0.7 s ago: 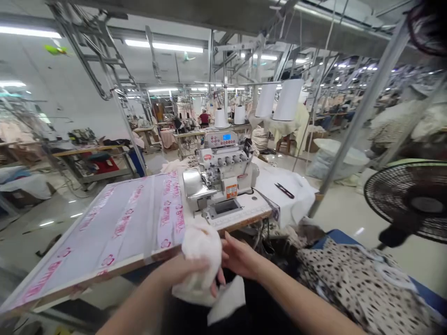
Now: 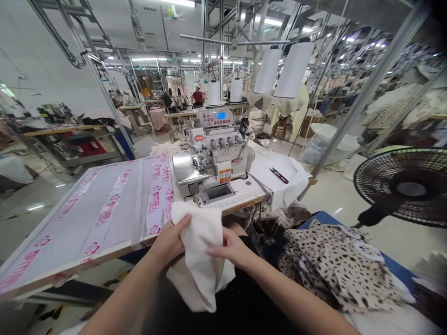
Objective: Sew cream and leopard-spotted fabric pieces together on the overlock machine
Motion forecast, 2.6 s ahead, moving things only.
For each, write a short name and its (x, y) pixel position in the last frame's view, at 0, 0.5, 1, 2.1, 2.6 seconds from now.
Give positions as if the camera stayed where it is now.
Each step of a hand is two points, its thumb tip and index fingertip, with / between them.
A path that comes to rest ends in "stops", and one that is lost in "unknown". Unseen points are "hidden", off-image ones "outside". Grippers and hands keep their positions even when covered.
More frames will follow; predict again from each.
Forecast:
cream fabric piece: (201, 256) (202, 252) (201, 248) (196, 216) (199, 207)
left hand: (192, 216)/(196, 213) (189, 223)/(193, 215) (185, 216)/(189, 210) (177, 181)/(182, 184) (187, 178)/(195, 173)
right hand: (208, 251)/(202, 231) (217, 225)/(211, 221) (216, 230)/(211, 223) (204, 208)/(202, 210) (205, 207)/(202, 209)

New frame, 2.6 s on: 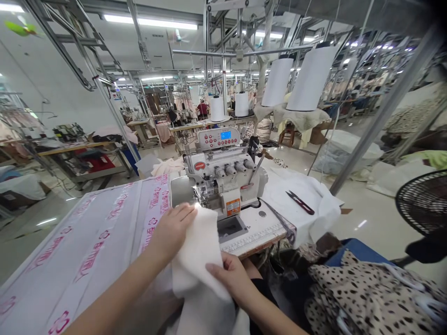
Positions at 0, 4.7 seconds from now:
cream fabric piece: (200, 265) (191, 239)
right hand: (208, 268)/(205, 264) outside/(294, 333)

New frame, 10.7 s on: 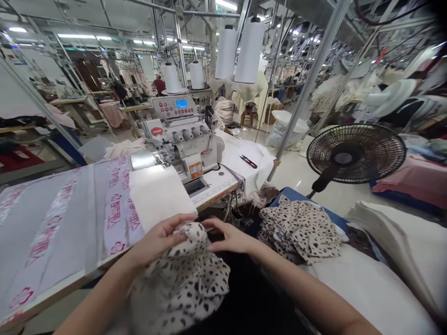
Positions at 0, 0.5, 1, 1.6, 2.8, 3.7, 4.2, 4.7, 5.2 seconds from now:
cream fabric piece: (159, 197) (159, 197) hidden hidden (145, 167) (148, 159) hidden hidden hidden
leopard-spotted fabric piece: (183, 279) (187, 270) (159, 231) (161, 210) (170, 211) (171, 202) (167, 202) (169, 202) (162, 202)
left hand: (190, 232)/(196, 217) (191, 232)/(191, 224) (156, 173)/(156, 177) (163, 173)/(156, 180) (171, 179)/(172, 168) (166, 174)/(169, 169) (161, 170)/(162, 174) (158, 165)/(157, 168) (150, 158)/(154, 159)
right hand: (209, 256)/(201, 232) (185, 234)/(186, 221) (178, 222)/(181, 225) (174, 220)/(185, 223) (175, 216)/(189, 219) (181, 207)/(195, 208) (182, 202)/(199, 206) (189, 213)/(201, 218) (181, 196)/(192, 202)

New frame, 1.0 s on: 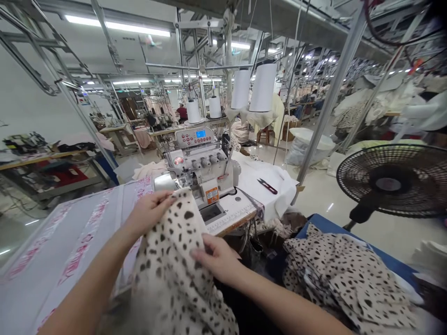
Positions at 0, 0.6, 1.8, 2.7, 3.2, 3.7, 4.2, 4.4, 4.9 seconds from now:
leopard-spotted fabric piece: (175, 265) (178, 239) (186, 242) (188, 231) (184, 231) (185, 231) (179, 231) (176, 232) (175, 230)
left hand: (175, 202)/(175, 205) (181, 199)/(175, 206) (188, 206)/(190, 194) (184, 201)/(187, 195) (180, 196)/(181, 200) (177, 191)/(177, 193) (171, 183)/(174, 184) (171, 180)/(175, 180) (157, 200)/(151, 193)
right hand: (194, 256)/(196, 259) (190, 251)/(201, 256) (191, 247)/(204, 250) (197, 237)/(211, 239) (198, 232)/(215, 237) (205, 246)/(217, 252) (198, 226)/(208, 232) (195, 218)/(204, 226) (196, 238)/(202, 246)

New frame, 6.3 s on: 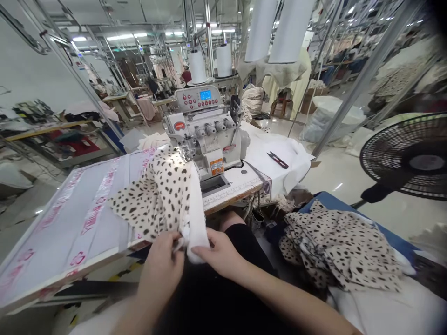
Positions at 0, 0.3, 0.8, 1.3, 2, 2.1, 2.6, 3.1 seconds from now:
cream fabric piece: (197, 214) (193, 212) (198, 226) (203, 231) (211, 233) (209, 223) (207, 221) (206, 220)
leopard-spotted fabric piece: (159, 195) (149, 195) (157, 213) (166, 216) (171, 219) (171, 223) stops
left hand: (175, 249)/(178, 242) (108, 265)/(110, 255) (186, 283)/(185, 286) (189, 287)/(189, 280) (196, 299)/(195, 293) (197, 301)/(198, 297) (200, 303)/(203, 294) (201, 303)/(203, 296)
right hand: (195, 251)/(192, 243) (201, 258)/(197, 253) (198, 286)/(192, 275) (206, 304)/(208, 304) (214, 310)/(219, 313) (208, 299)/(216, 306) (210, 290)/(218, 304) (211, 292)/(222, 304)

